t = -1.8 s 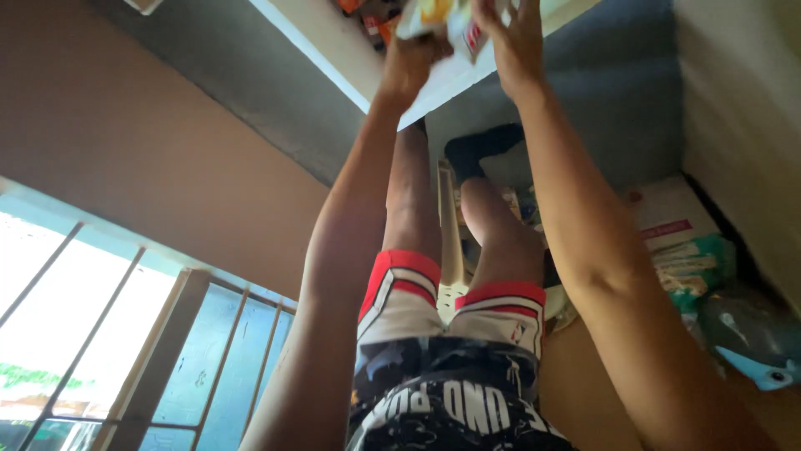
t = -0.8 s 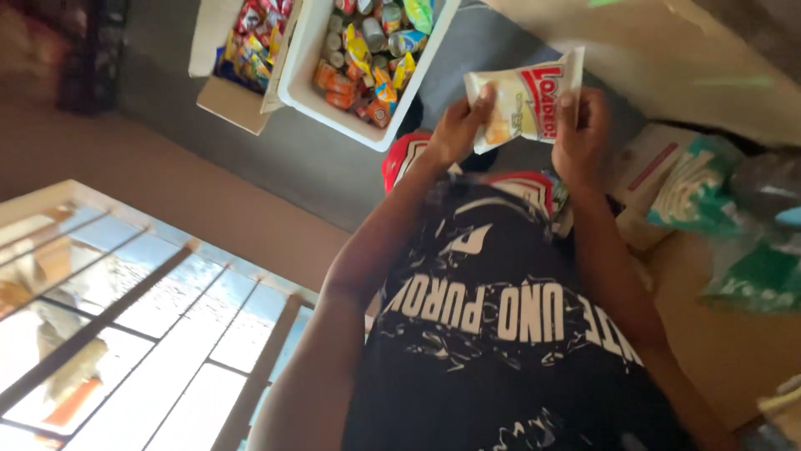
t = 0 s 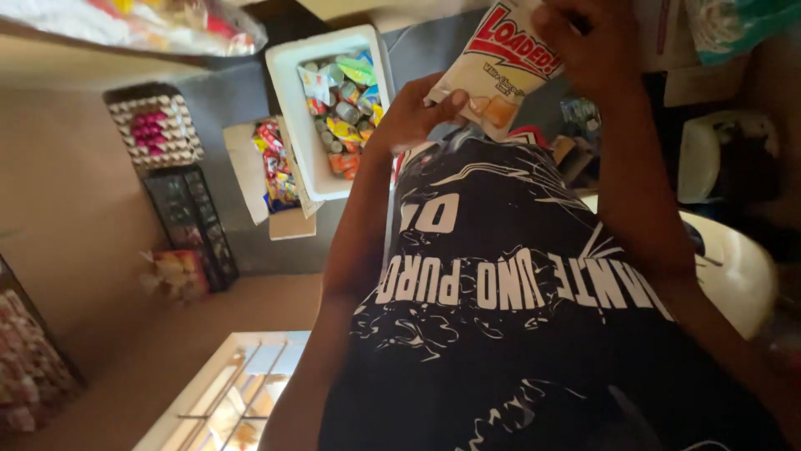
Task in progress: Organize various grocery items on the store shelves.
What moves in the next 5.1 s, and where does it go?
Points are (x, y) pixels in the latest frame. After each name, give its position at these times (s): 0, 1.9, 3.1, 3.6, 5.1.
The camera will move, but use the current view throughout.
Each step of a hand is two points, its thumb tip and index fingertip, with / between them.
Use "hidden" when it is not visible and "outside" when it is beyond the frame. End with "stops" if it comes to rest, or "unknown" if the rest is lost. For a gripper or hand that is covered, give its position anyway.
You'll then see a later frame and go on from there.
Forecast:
white Loaded snack packet: (498, 65) (491, 52) (514, 26) (530, 46) (540, 65)
left hand: (464, 100)/(470, 88) outside outside outside (534, 62)/(539, 42)
right hand: (542, 18)/(549, 23) (536, 74)/(530, 89) (527, 72)/(527, 58) (542, 55)/(560, 25) (584, 11)/(577, 19)

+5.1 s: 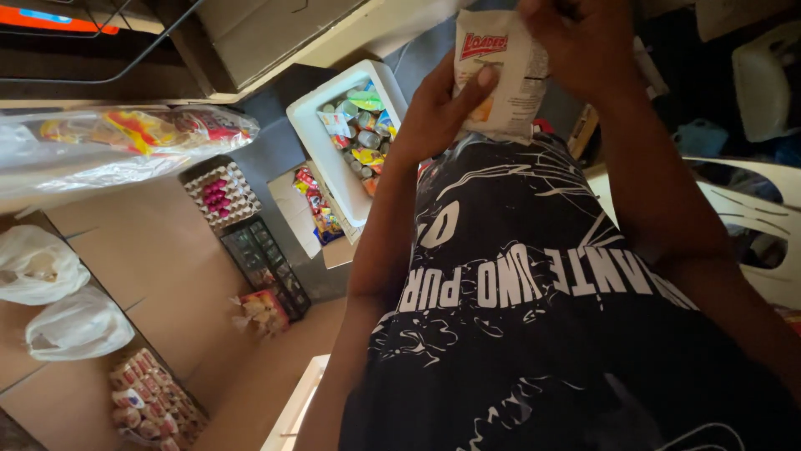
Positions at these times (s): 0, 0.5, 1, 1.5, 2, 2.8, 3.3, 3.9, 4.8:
white Loaded snack packet: (501, 73) (489, 75) (482, 85) (488, 74) (499, 79) (507, 78) (498, 81) (495, 86) (495, 65)
left hand: (488, 76)/(494, 52) (468, 84)/(471, 59) (453, 85)/(461, 56) (464, 77)/(475, 55) (468, 81)/(481, 53) (516, 125)/(496, 67) (501, 116)/(484, 56) (486, 117)/(471, 50) (481, 89)/(419, 25)
right hand: (530, 11)/(529, 18) (536, 33)/(542, 23) (531, 37)/(535, 37) (521, 49)/(540, 23) (506, 61)/(519, 43) (519, 45)/(522, 37) (525, 34)/(528, 36) (535, 43)/(538, 32) (532, 33)/(536, 20)

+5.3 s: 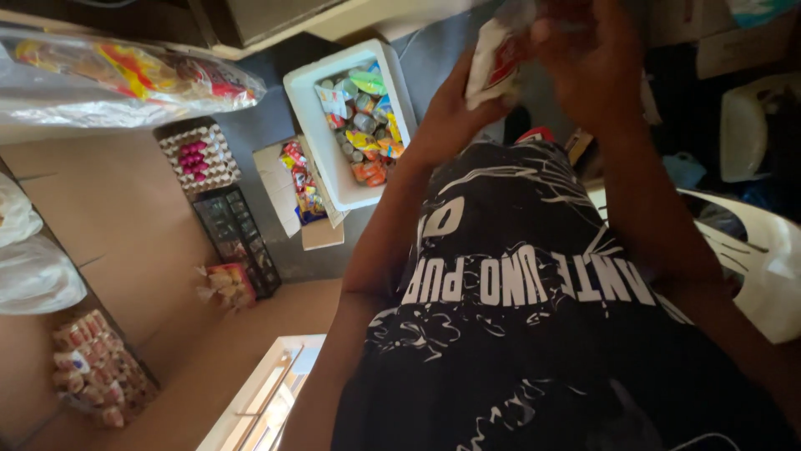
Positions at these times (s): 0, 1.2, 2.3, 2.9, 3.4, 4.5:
white Loaded snack packet: (501, 58) outside outside outside outside hidden
left hand: (509, 104)/(486, 38) outside outside outside outside (426, 94)/(424, 93)
right hand: (539, 43)/(554, 8) outside outside outside outside (425, 74)/(416, 71)

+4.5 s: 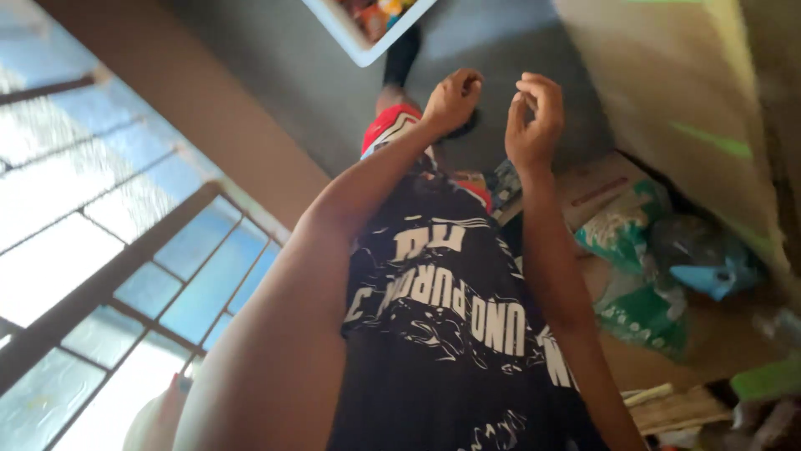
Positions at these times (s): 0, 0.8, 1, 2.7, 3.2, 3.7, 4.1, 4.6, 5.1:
red and yellow Lucky 7 can: hidden hidden hidden hidden hidden outside (418, 6) (425, 75) (410, 108)
left hand: (479, 82)/(479, 77) (414, 37)/(414, 33) (412, 29)/(416, 30) unknown
right hand: (520, 93)/(522, 81) (439, 21)/(437, 17) (433, 12)/(429, 8) unknown

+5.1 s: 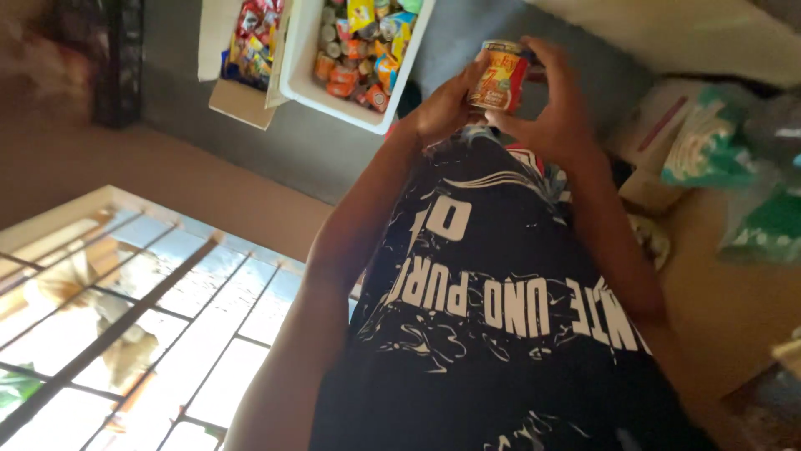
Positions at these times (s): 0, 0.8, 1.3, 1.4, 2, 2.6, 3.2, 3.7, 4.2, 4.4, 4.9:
red and yellow Lucky 7 can: (499, 78) (500, 69) (480, 75) (488, 73) (488, 70) (487, 52) (498, 60) (500, 46) (486, 57) (485, 54) (479, 59)
left hand: (478, 59)/(511, 72) (475, 59)/(492, 56) (477, 46)/(500, 75) (484, 33)/(511, 69) (487, 22)/(514, 60) (493, 90)/(495, 22) (493, 106)/(514, 20) (480, 19)/(510, 36) (481, 31)/(511, 56) (474, 21)/(510, 42) (471, 30)/(500, 49)
right hand: (492, 118)/(528, 43) (477, 109)/(527, 36) (470, 118)/(510, 44) (463, 124)/(513, 44) (471, 115)/(526, 31) (501, 88)/(520, 25) (530, 45)/(538, 31) (467, 102)/(534, 20) (464, 102)/(529, 8) (461, 105)/(524, 25) (467, 111)/(515, 24)

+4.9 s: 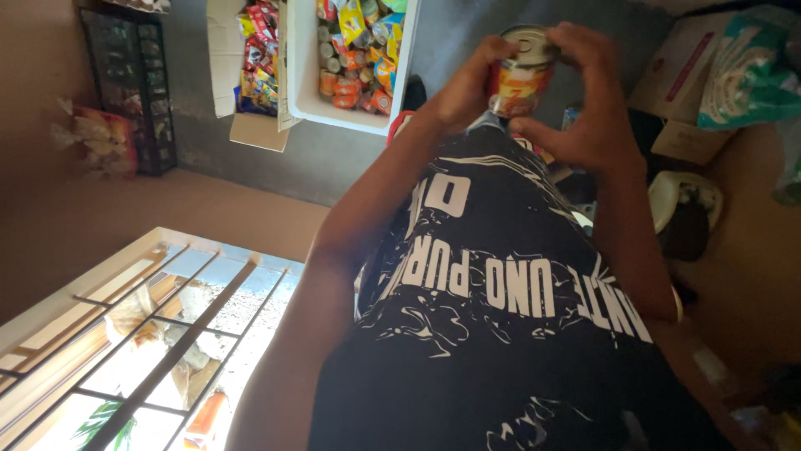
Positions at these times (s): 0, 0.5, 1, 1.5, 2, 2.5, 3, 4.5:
red and yellow Lucky 7 can: (522, 73) (532, 74) (533, 96) (540, 73) (547, 76) (546, 75) (560, 71) outside
left hand: (509, 45)/(539, 52) (536, 71)/(545, 38) (527, 61)/(548, 64) (550, 60)/(553, 53) (532, 38)/(554, 55) (527, 41)/(568, 60) (562, 64)/(567, 40) (666, 23)/outside
right hand: (517, 125)/(558, 42) (513, 119)/(548, 55) (506, 137)/(550, 49) (518, 115)/(561, 45) (527, 114)/(580, 45) (528, 123)/(592, 42) (546, 110)/(602, 44) outside

